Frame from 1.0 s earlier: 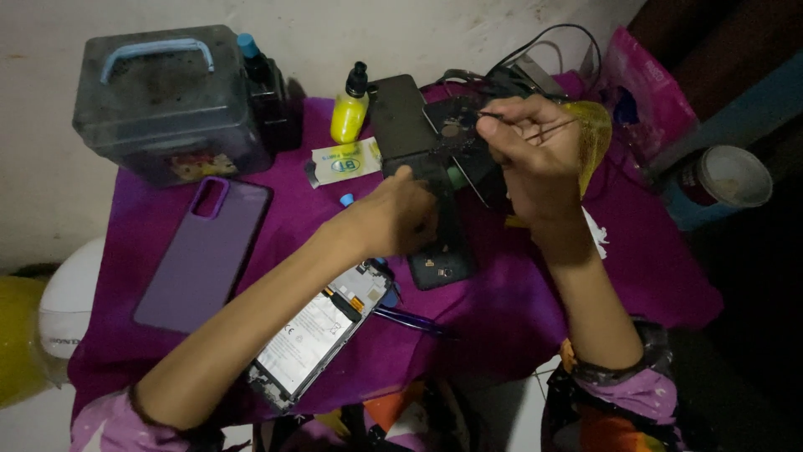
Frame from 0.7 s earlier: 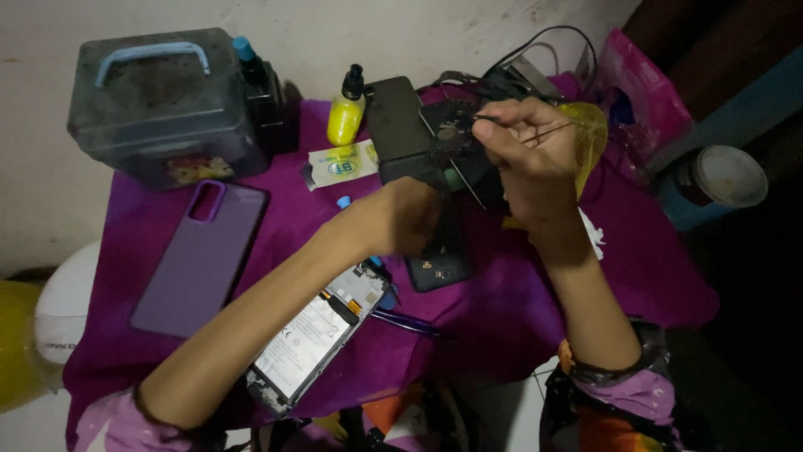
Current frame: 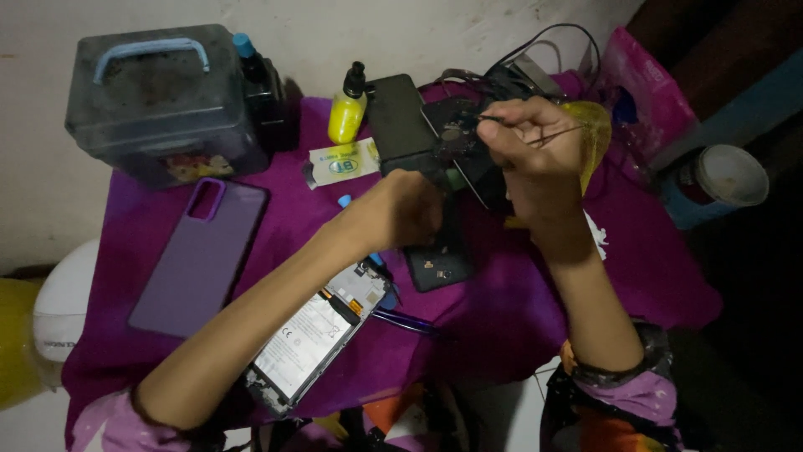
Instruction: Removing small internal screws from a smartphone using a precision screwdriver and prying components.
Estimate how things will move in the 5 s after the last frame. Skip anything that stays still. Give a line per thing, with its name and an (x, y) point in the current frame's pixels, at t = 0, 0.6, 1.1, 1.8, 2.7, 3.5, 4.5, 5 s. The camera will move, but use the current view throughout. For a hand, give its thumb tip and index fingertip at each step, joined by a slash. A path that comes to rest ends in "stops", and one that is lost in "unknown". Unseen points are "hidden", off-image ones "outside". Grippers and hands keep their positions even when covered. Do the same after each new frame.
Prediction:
small dark phone circuit board: (457, 136) (386, 202) (353, 232) (355, 250) (355, 252) (354, 250) (329, 218) (346, 228)
thin metal tweezers: (547, 136) (456, 170) (444, 183) (463, 178) hidden hidden hidden hidden
left hand: (438, 239)/(438, 219) (409, 219)/(405, 199) (365, 237)/(364, 249) (362, 257)/(341, 277) (355, 271)/(333, 284) (359, 269)/(334, 278) (337, 207)/(300, 234) (353, 241)/(348, 241)
right hand: (479, 122)/(497, 119) (407, 190)/(416, 178) (437, 189)/(435, 188) (456, 200)/(453, 175) (443, 190)/(444, 168) (453, 266)/(454, 237) (455, 258)/(452, 251) (426, 249)/(428, 240)

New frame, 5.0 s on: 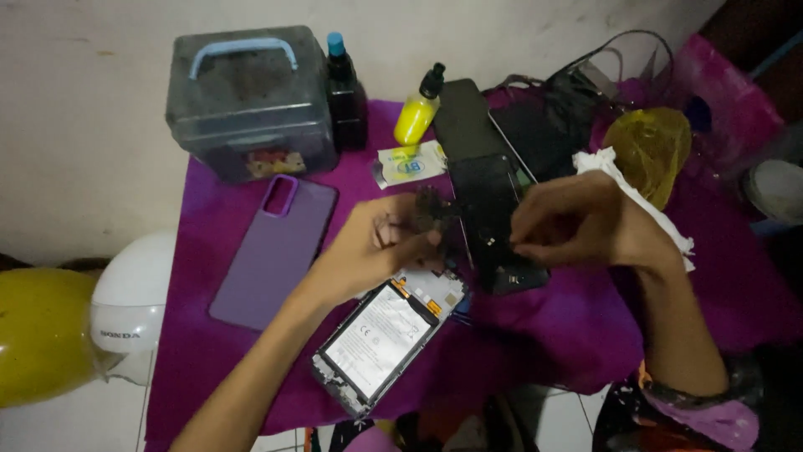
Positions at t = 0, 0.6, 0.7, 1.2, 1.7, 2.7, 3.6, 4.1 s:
small dark phone circuit board: (434, 229) (433, 221) (432, 222) (432, 222) (432, 219) (458, 245) (453, 240) (447, 230)
tiny phone component: (513, 246) (489, 239) (489, 239) (487, 238) (487, 239) (482, 254) (472, 254) (478, 242)
left hand: (440, 241)/(436, 241) (448, 244)/(443, 243) (453, 244)/(441, 246) (455, 243)/(449, 241) (441, 232)/(446, 235) (442, 269)/(423, 281) (428, 271)/(427, 270) (423, 239)/(417, 226)
right hand: (513, 253)/(516, 244) (488, 223)/(493, 218) (489, 220)/(494, 216) (489, 218)/(486, 218) (488, 225)/(486, 225) (494, 264)/(494, 244) (477, 269)/(478, 249) (487, 244)/(484, 236)

